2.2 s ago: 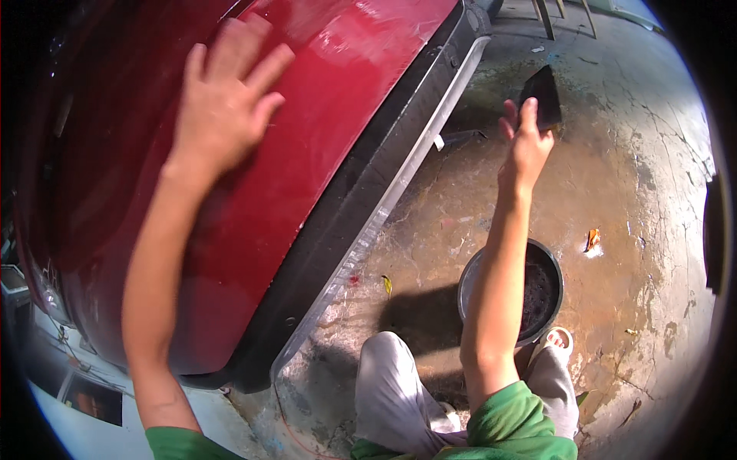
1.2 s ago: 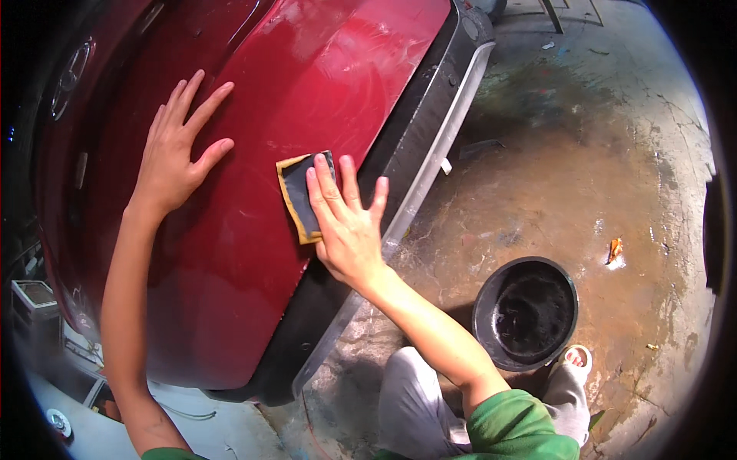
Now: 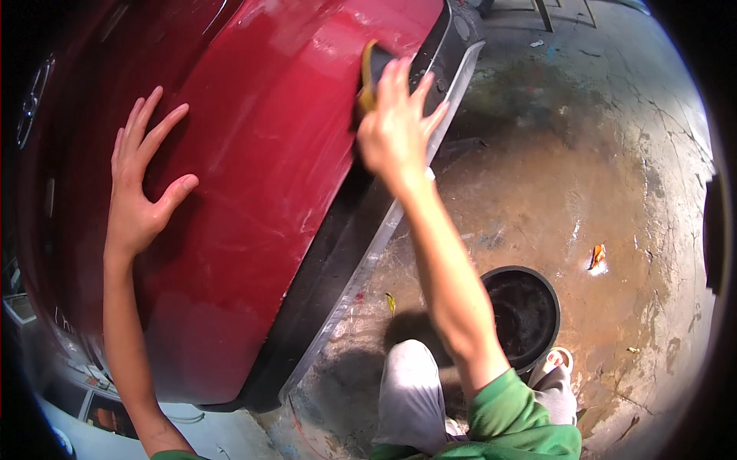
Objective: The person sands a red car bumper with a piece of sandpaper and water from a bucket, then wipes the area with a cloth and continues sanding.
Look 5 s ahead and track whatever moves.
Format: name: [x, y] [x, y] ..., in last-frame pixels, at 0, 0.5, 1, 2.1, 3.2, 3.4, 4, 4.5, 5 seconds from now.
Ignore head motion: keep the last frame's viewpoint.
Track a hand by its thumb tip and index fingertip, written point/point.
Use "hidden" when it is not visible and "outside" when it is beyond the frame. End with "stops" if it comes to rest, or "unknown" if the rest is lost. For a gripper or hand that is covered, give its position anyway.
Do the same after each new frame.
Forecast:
black and yellow folded sandpaper: [378, 78] [289, 124] [246, 198] [349, 130] [298, 202] [302, 205] [241, 222] [295, 124] [324, 136]
left hand: [197, 182]/[181, 107] [187, 192]/[171, 120] [191, 190]/[173, 120] [187, 165]/[178, 107] [182, 172]/[174, 115] [186, 175]/[176, 119] [184, 175]/[177, 119] [185, 170]/[173, 119] [191, 166]/[185, 113]
right hand: [371, 119]/[394, 70] [317, 148]/[319, 85] [278, 201]/[266, 141] [336, 187]/[348, 128] [323, 234]/[317, 176] [321, 234]/[315, 174] [277, 239]/[255, 188] [309, 172]/[303, 119] [343, 176]/[339, 116]

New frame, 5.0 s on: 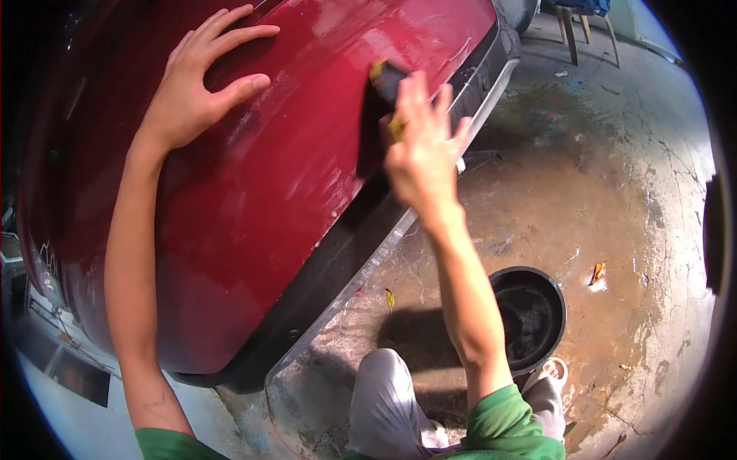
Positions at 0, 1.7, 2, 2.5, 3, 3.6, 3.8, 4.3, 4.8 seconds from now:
black and yellow folded sandpaper: [394, 95] [512, 210] [508, 305] [545, 319] [542, 264] [494, 232] [505, 232] [501, 244] [495, 261]
dark wet cloth: hidden hidden hidden [508, 327] [503, 278] [382, 147] [423, 109] [429, 24] [307, 137]
left hand: [261, 82]/[273, 29] [435, 109]/[442, 75] [505, 297]/[509, 286] [509, 327]/[505, 322] [503, 276]/[508, 258] [361, 154]/[374, 126] [394, 114]/[419, 78] [441, 14]/[449, 13] [302, 147]/[313, 134]
right hand: [402, 138]/[414, 80] [504, 216]/[510, 215] [516, 295]/[513, 292] [538, 314]/[532, 313] [534, 269]/[534, 263] [497, 237]/[492, 234] [504, 235]/[499, 234] [502, 246]/[496, 245] [490, 266]/[485, 265]

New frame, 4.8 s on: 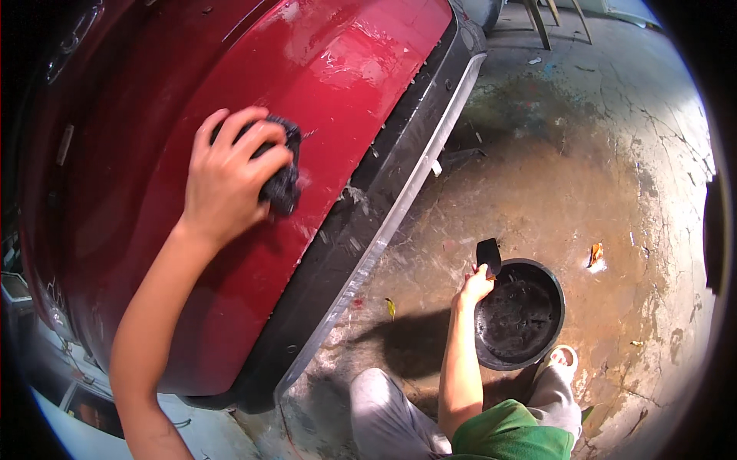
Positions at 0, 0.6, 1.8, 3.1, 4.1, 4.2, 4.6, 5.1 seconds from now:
black and yellow folded sandpaper: [488, 258] [473, 248] hidden [289, 191] [306, 138] [378, 41] [312, 89] [291, 142]
dark wet cloth: [274, 164] [372, 40] hidden hidden hidden hidden hidden hidden
left hand: [272, 174]/[278, 161] [373, 35]/[368, 29] [457, 243]/[462, 203] [185, 116]/[184, 77] stops
right hand: [484, 263]/[479, 263] [465, 248]/[463, 247] [521, 294]/[521, 295] [305, 197]/[305, 138] [318, 161]/[321, 99] [362, 76]/[377, 34] [323, 120]/[328, 62] [308, 170]/[305, 110]

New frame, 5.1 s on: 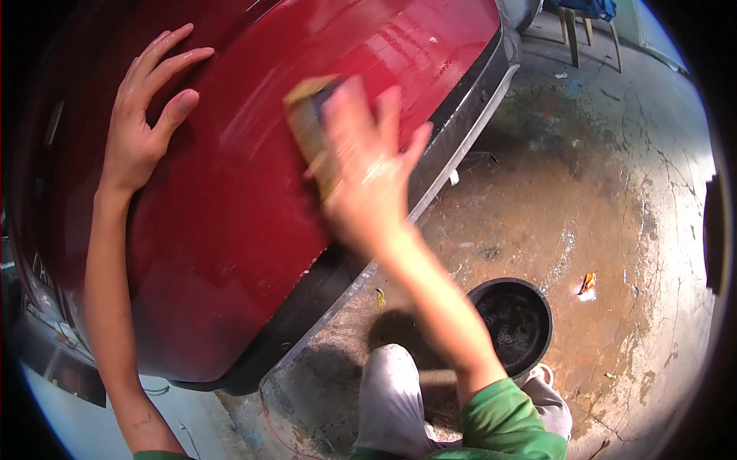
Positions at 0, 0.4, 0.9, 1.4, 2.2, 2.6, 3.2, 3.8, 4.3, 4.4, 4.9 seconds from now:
black and yellow folded sandpaper: [319, 132] [283, 207] [306, 146] [364, 124] [323, 220] [316, 230] [404, 92] [389, 81] [336, 103] [257, 204] [250, 208]
left hand: [201, 89]/[207, 45] [214, 91]/[222, 46] [218, 94]/[223, 45] [214, 88]/[223, 43] [211, 79]/[218, 42] [208, 80]/[217, 40] [210, 80]/[220, 39] [224, 70]/[232, 33] [213, 73]/[225, 35] unknown
right hand: [334, 165]/[340, 99] [306, 221]/[307, 158] [325, 169]/[328, 108] [361, 167]/[379, 108] [319, 231]/[347, 178] [322, 230]/[348, 175] [375, 138]/[406, 90] [384, 114]/[403, 62] [330, 135]/[358, 79] [261, 221]/[274, 156] [254, 226]/[260, 162]

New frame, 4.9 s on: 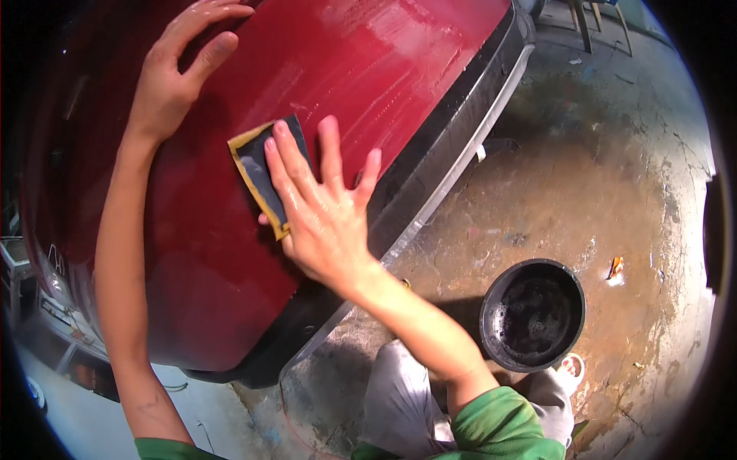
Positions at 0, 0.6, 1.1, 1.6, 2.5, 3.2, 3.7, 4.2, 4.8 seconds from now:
black and yellow folded sandpaper: [269, 174] [419, 46] [422, 63] [441, 46] [424, 34] [291, 144] [412, 65] [436, 7] [416, 22]
left hand: [237, 41]/[243, 10] [252, 33]/[250, 7] [239, 41]/[246, 11] [252, 23]/[250, 1] [247, 34]/[253, 6] [231, 46]/[239, 18] [352, 195]/[383, 148] [272, 42]/outside [309, 19]/outside
right hand: [273, 195]/[282, 125] [406, 91]/[430, 44] [392, 111]/[418, 65] [405, 92]/[431, 47] [401, 66]/[431, 25] [292, 162]/[310, 88] [409, 84]/[431, 44] [409, 32]/[435, 2] [408, 47]/[424, 7]

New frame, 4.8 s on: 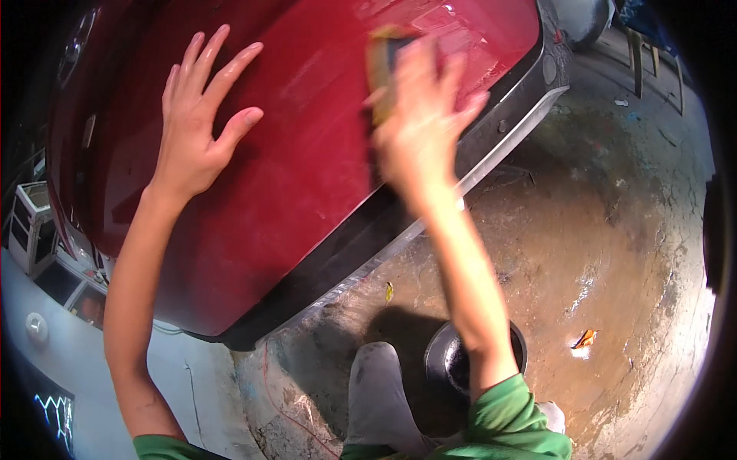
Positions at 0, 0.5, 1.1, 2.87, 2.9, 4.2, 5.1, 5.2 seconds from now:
black and yellow folded sandpaper: [394, 74] [454, 75] [330, 143] [390, 136] [354, 175] [383, 134] [269, 199] [315, 140]
left hand: [258, 101]/[257, 42] [248, 32]/outside [280, 35]/[289, 0] [282, 28]/[280, 2] [283, 26]/[281, 1] [269, 37]/[279, 7] [274, 38]/[284, 4] [272, 37]/[285, 1]
right hand: [381, 104]/[407, 54] [438, 98]/[472, 61] [326, 155]/[357, 95] [370, 157]/[406, 116] [352, 182]/[386, 136] [375, 138]/[418, 97] [287, 210]/[280, 160] [337, 161]/[341, 111]

